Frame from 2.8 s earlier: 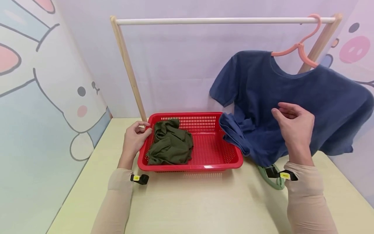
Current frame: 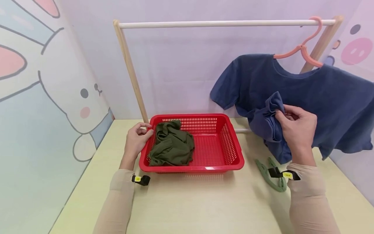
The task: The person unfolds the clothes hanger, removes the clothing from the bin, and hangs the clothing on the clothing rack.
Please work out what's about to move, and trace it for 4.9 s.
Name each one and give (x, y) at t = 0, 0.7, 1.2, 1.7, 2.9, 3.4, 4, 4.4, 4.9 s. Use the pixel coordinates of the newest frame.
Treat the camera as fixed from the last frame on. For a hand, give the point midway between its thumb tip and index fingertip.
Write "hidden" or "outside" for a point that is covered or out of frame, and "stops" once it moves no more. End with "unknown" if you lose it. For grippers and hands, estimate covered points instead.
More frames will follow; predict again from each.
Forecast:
green folding hanger: (271, 175) (271, 175) (271, 175) (271, 175) (270, 174) (271, 172) (270, 172) (262, 172) (263, 171)
right hand: (280, 108) (278, 105) (288, 106) (305, 126) (276, 169) (274, 171) (274, 174) (265, 175) (271, 167)

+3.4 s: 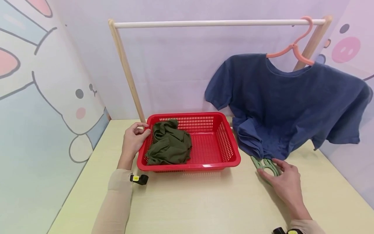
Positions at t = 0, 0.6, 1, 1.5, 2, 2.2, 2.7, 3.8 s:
green folding hanger: (266, 168) (266, 168) (258, 169) (260, 168) (273, 145) (269, 128) (252, 109) (238, 112)
left hand: (147, 128) (147, 129) (147, 129) (147, 128) (147, 128) (147, 129) (148, 129) (184, 116)
right hand: (269, 167) (270, 170) (261, 171) (267, 163) (276, 140) (272, 125) (254, 108) (239, 111)

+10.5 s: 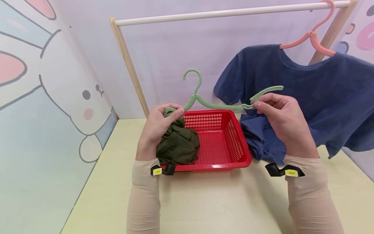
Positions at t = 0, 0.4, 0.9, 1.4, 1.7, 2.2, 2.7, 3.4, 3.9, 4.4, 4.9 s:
green folding hanger: (195, 97) (192, 97) (192, 96) (197, 103) (204, 105) (206, 104) (210, 103) (209, 103) (209, 104) (218, 97) (225, 92)
left hand: (183, 111) (181, 111) (181, 110) (184, 115) (190, 116) (193, 116) (184, 113) (184, 108) (179, 104) (169, 102) (166, 105)
right hand: (257, 104) (255, 108) (252, 114) (250, 118) (247, 118) (245, 123) (251, 122) (249, 122) (250, 121) (258, 116) (263, 113)

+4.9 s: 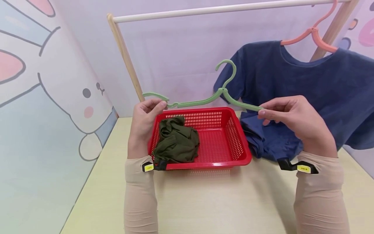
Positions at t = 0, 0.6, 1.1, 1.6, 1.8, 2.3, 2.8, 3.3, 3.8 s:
green folding hanger: (223, 90) (226, 89) (224, 92) (223, 95) (225, 97) (239, 103) (242, 107) (243, 106) (262, 97)
left hand: (164, 103) (170, 116) (176, 120) (174, 117) (175, 117) (186, 119) (188, 121) (183, 117) (166, 117)
right hand: (263, 111) (267, 111) (267, 111) (271, 106) (275, 99) (247, 106) (242, 110) (244, 110) (264, 100)

